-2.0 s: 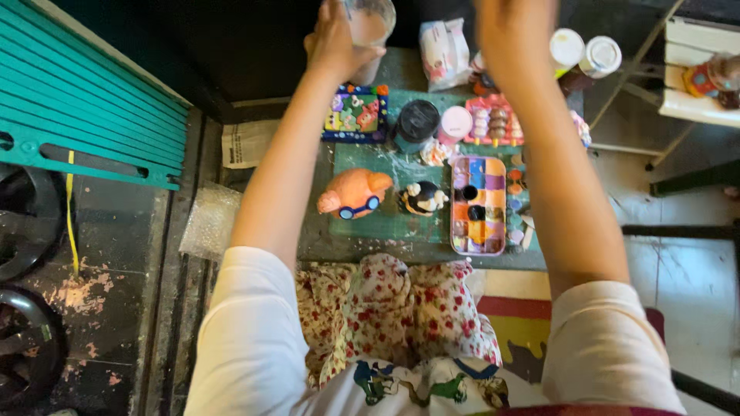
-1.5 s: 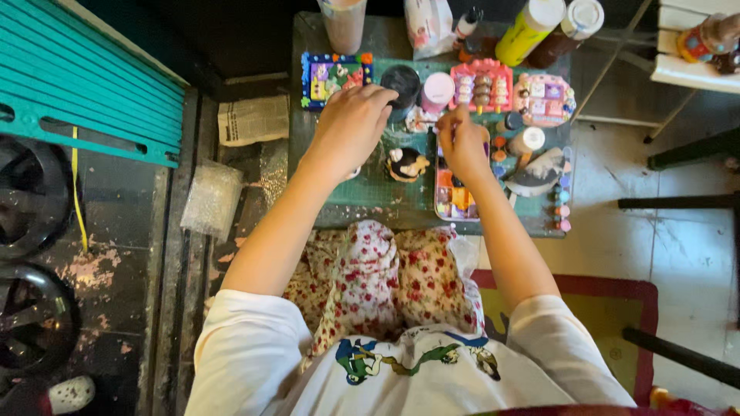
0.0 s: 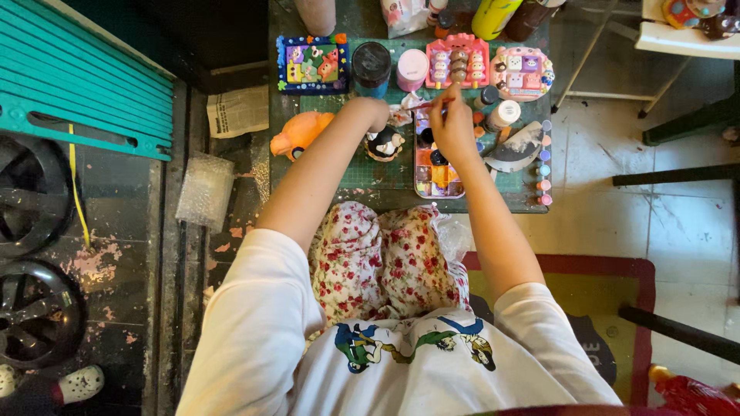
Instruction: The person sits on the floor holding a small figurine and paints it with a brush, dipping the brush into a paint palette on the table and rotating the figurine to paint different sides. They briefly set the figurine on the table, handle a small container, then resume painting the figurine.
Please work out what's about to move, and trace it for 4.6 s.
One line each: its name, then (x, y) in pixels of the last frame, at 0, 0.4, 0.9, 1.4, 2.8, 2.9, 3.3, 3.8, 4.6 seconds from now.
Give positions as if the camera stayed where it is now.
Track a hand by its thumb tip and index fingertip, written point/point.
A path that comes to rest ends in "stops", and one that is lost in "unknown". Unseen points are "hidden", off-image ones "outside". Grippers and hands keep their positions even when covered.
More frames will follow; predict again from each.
red-handled paintbrush: (430, 104) (426, 109) (450, 109) (463, 134) (528, 266) (506, 262) (444, 218) (525, 177) (493, 144)
left hand: (371, 130)/(376, 125) (368, 132)/(377, 127) (385, 98)/(395, 92) (364, 181)/(370, 165) (316, 256)/(312, 260) (321, 263)/(314, 259) (322, 240)/(315, 241) (385, 236)/(381, 225) (432, 216)/(432, 210)
right hand: (430, 92)/(436, 91) (426, 95)/(432, 96) (443, 100)/(446, 101) (461, 120)/(463, 120) (506, 272)/(516, 280) (475, 273)/(485, 270) (424, 237)/(432, 235) (488, 191)/(499, 190) (471, 167)/(498, 146)

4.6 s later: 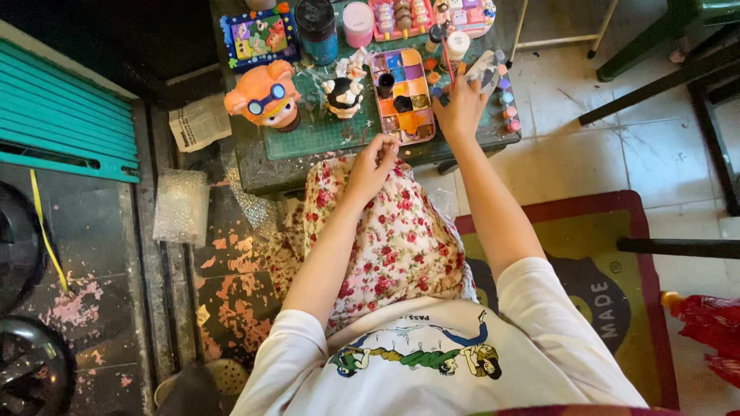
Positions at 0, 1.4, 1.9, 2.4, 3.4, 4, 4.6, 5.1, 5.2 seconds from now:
red-handled paintbrush: (447, 60) (458, 128) (469, 140) (465, 141) (430, 138) (451, 145) (445, 147) (459, 146) (461, 146)
strip of small paint pots with red end pot: (437, 83) (403, 181) (403, 185) (398, 186) (453, 229) (428, 141) (423, 136) (435, 140) (436, 140)
left hand: (401, 141)/(401, 138) (391, 188)/(400, 186) (395, 197)/(392, 169) (384, 202)/(385, 172) (392, 216)/(389, 189) (384, 195)/(381, 180) (386, 194)/(383, 177) (395, 190)/(391, 177) (395, 189)/(391, 176)
right hand: (432, 91)/(452, 60) (406, 187)/(438, 186) (406, 192)/(439, 197) (404, 190)/(436, 198) (420, 183)/(420, 189) (403, 190)/(428, 200) (401, 186)/(426, 197) (407, 187)/(433, 200) (407, 188)/(433, 200)

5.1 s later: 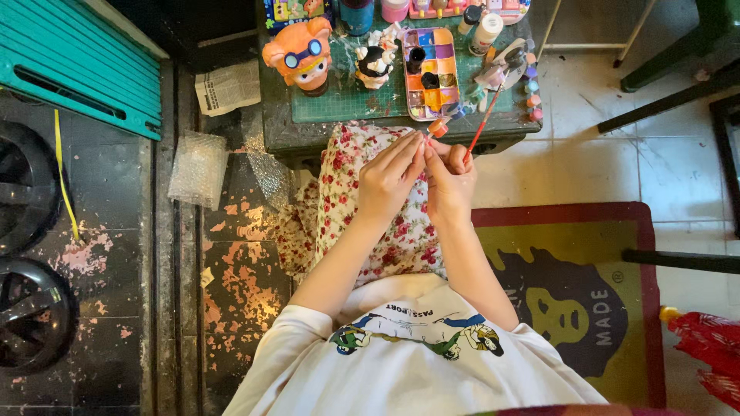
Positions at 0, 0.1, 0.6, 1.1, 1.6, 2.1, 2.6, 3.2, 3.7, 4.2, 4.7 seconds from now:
red-handled paintbrush: (486, 116) (488, 115) (490, 106) (477, 110) (517, 111) (457, 134) (509, 69) (473, 41) (390, 25) stops
strip of small paint pots with red end pot: (465, 104) (466, 104) (432, 94) (453, 103) (442, 142) (430, 169) (486, 102) (461, 73) stops
left hand: (420, 148)/(418, 134) (420, 148)/(418, 133) (400, 134)/(407, 128) (394, 132)/(409, 121) (401, 140)/(415, 133) (397, 135)/(412, 131) (392, 99)/(404, 97) (343, 99)/(353, 88) (339, 76)/(343, 62) stops
right hand: (430, 152)/(453, 167) (430, 153)/(454, 168) (436, 150)/(459, 160) (446, 150)/(452, 155) (465, 148)/(487, 163) (431, 183)/(464, 171) (470, 109)/(492, 107) (444, 69)/(458, 57) (380, 87)/(394, 44) (376, 84)/(389, 44) (374, 86)/(390, 48)

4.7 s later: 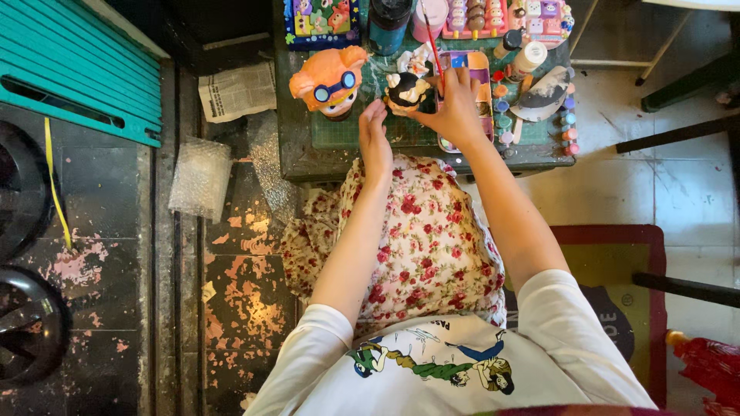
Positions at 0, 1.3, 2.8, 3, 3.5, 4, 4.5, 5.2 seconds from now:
red-handled paintbrush: (435, 51) (445, 74) (584, 129) (594, 145) (602, 164) (599, 161) (599, 167) (621, 175)
black-haired girl figurine: (406, 91) (405, 93) (456, 153) (460, 165) (459, 176) (454, 184) (454, 183) (440, 162)
left hand: (374, 103)/(378, 87) (373, 99)/(374, 80) (450, 193)/(443, 105) (454, 202)/(451, 108) (449, 214)/(451, 114) (444, 226)/(454, 116) (453, 216)/(462, 117) (423, 182)/(456, 116)
right hand: (406, 113)/(428, 75) (404, 116)/(433, 86) (454, 182)/(514, 162) (456, 193)/(519, 175) (452, 213)/(523, 192) (447, 222)/(524, 193) (446, 219)/(521, 195) (603, 193)/(568, 201)

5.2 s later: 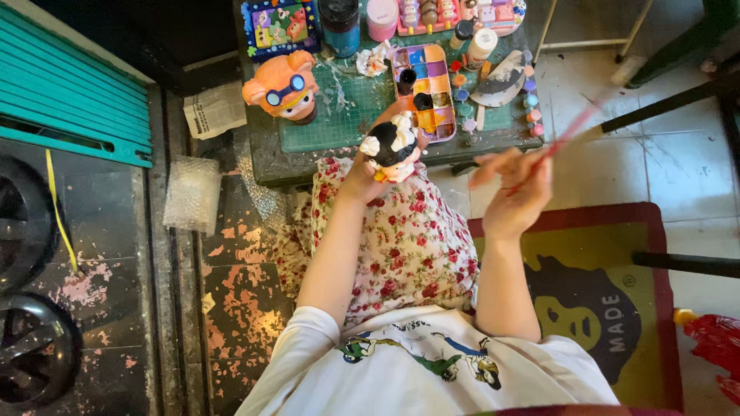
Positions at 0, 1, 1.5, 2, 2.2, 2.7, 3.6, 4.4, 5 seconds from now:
red-handled paintbrush: (561, 141) (490, 90) (483, 84) (481, 82) (481, 81) (531, 135) (523, 252) (514, 285) (530, 265)
black-haired girl figurine: (391, 148) (382, 126) (380, 124) (381, 124) (381, 124) (378, 124) (363, 173) (356, 176) (364, 190)
left hand: (370, 167)/(405, 102) (368, 133)/(377, 97) (364, 131)/(376, 98) (366, 131)/(377, 99) (367, 131)/(377, 99) (352, 130)/(377, 109) (313, 177)/(387, 143) (306, 182)/(378, 151) (313, 184)/(386, 158)
right hand: (543, 160)/(517, 174) (503, 100)/(500, 95) (489, 91)/(487, 87) (487, 90)/(486, 85) (487, 90)/(487, 85) (543, 141)/(541, 140) (541, 268)/(546, 259) (519, 289)/(532, 278) (541, 276)/(549, 265)

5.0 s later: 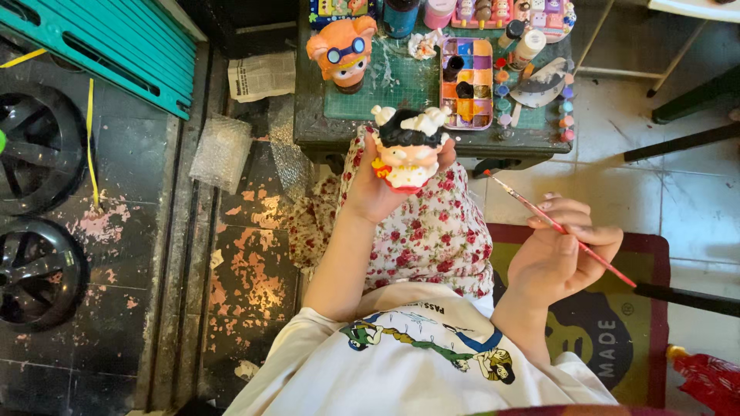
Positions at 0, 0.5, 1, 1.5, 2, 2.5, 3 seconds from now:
red-handled paintbrush: (560, 228) (562, 232) (544, 246) (562, 230) (562, 225) (561, 229) (552, 229)
black-haired girl figurine: (408, 148) (406, 152) (405, 154) (409, 178) stops
left hand: (364, 131)/(432, 123) (362, 131)/(431, 128) (362, 139)/(421, 126) (366, 172)/(408, 156) (367, 171)/(412, 157) (366, 166)/(420, 160) (369, 168)/(420, 160)
right hand: (570, 236)/(577, 231) (572, 235)/(579, 232) (542, 248)/(559, 240) (570, 231)/(584, 227) (568, 222)/(581, 220) (565, 223)/(580, 224) (551, 223)/(565, 220)

